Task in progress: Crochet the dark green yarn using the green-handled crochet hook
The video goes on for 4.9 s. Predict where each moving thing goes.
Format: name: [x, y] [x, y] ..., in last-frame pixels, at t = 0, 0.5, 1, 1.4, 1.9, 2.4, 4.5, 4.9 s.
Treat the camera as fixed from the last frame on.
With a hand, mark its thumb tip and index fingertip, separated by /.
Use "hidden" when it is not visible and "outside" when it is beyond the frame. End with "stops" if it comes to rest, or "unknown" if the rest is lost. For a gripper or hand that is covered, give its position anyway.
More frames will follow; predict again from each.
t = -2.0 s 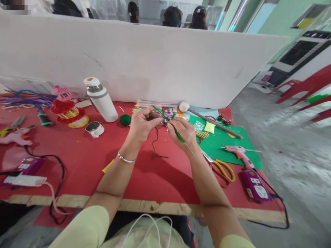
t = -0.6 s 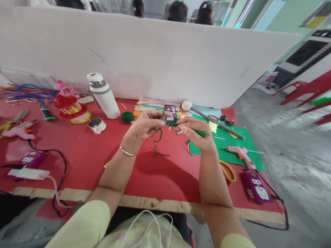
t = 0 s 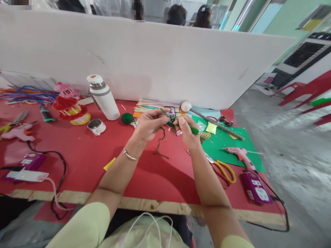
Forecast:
green-handled crochet hook: [191, 128] [189, 130] [180, 131] [184, 132] [188, 130] [179, 134] [194, 134] [204, 141]
dark green yarn crochet piece: [168, 123] [166, 123] [165, 121] [169, 121] [170, 123] [166, 122] [176, 126] [185, 127]
left hand: [172, 119]/[169, 112] [170, 117]/[165, 109] [164, 111]/[160, 101] [165, 116]/[166, 112] [170, 116]/[167, 101] [169, 117]/[159, 94] [128, 97]/[143, 88] [175, 115]/[171, 121]
right hand: [180, 118]/[173, 125] [175, 120]/[172, 127] [172, 123]/[170, 126] [175, 121]/[175, 132] [177, 119]/[172, 129] [170, 125]/[167, 127] [184, 123]/[180, 131] [193, 125]/[188, 130]

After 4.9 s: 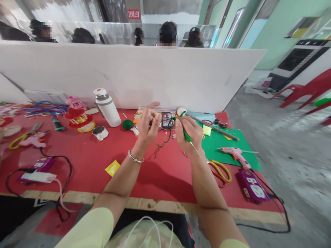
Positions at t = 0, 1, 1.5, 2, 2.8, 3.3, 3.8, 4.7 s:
green-handled crochet hook: [187, 135] [181, 134] [174, 133] [180, 130] [185, 146] [199, 152] [190, 148] [179, 158]
dark green yarn crochet piece: [170, 125] [165, 120] [165, 122] [160, 125] [160, 135] [165, 149] [167, 142] [162, 146]
left hand: [160, 114]/[160, 121] [167, 115]/[166, 113] [167, 117]/[165, 113] [160, 123]/[165, 117] [162, 133]/[166, 130] [166, 146]/[170, 143] [171, 137]/[169, 134] [162, 146]/[166, 142]
right hand: [177, 122]/[174, 127] [173, 126]/[169, 123] [166, 125]/[165, 122] [169, 129]/[165, 128] [175, 143]/[167, 137] [184, 150]/[175, 155] [180, 139]/[171, 147] [168, 162]/[165, 146]

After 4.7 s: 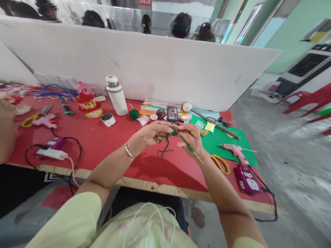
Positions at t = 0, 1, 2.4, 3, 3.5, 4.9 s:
green-handled crochet hook: [187, 145] [193, 151] [195, 140] [193, 139] [189, 142] [196, 144]
dark green yarn crochet piece: [172, 133] [172, 140] [176, 137] [174, 136] [175, 135] [172, 142]
left hand: [173, 133]/[176, 129] [171, 139]/[175, 137] [175, 132]/[178, 134] [174, 134]/[176, 136] [172, 132]/[174, 132] [177, 137]/[173, 139]
right hand: [177, 147]/[174, 134] [182, 146]/[180, 137] [184, 130]/[177, 138] [182, 130]/[176, 139] [181, 132]/[177, 139] [188, 140]/[176, 143]

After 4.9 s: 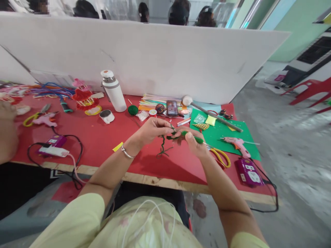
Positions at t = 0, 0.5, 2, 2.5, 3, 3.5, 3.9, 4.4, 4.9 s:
green-handled crochet hook: [194, 138] [195, 138] [196, 137] [190, 141] [190, 145] [189, 148] [195, 151] [195, 141] [190, 139]
dark green yarn crochet piece: [170, 136] [172, 136] [176, 130] [172, 131] [170, 133] [167, 135] [169, 139] [175, 135] [170, 135]
left hand: [174, 131]/[170, 134] [173, 131]/[170, 132] [176, 125]/[178, 116] [177, 125]/[177, 116] [174, 132]/[177, 121] [169, 134]/[174, 125] [167, 137]/[174, 132] [180, 130]/[181, 121] [175, 134]/[176, 128]
right hand: [186, 133]/[174, 137] [188, 134]/[176, 136] [189, 128]/[179, 135] [182, 137]/[175, 136] [178, 148]/[174, 137] [178, 144]/[175, 141] [182, 148]/[177, 147] [187, 131]/[178, 139] [183, 136]/[175, 140]

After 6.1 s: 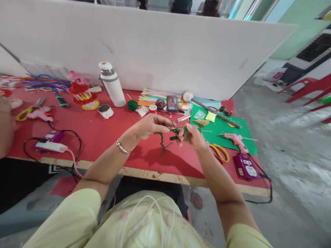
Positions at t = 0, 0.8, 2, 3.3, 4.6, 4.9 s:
green-handled crochet hook: [192, 130] [197, 132] [179, 144] [188, 151] [195, 146] [195, 144]
right hand: [187, 124]/[181, 135] [185, 128]/[178, 137] [171, 135]/[172, 133] [178, 143]/[173, 140] [185, 137]/[177, 138] [188, 135]/[178, 137]

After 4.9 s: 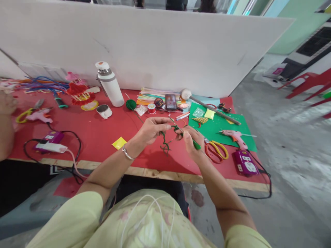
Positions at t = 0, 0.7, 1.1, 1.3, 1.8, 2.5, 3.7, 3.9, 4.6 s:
green-handled crochet hook: [192, 141] [194, 140] [195, 141] [196, 141] [198, 138] [196, 139] [189, 142] [193, 138] [180, 143]
right hand: [185, 132]/[176, 134] [184, 132]/[176, 137] [185, 132]/[177, 138] [185, 132]/[178, 139] [187, 129]/[178, 134] [186, 131]/[178, 138] [180, 133]/[176, 139] [181, 130]/[176, 136] [174, 136]/[173, 132]

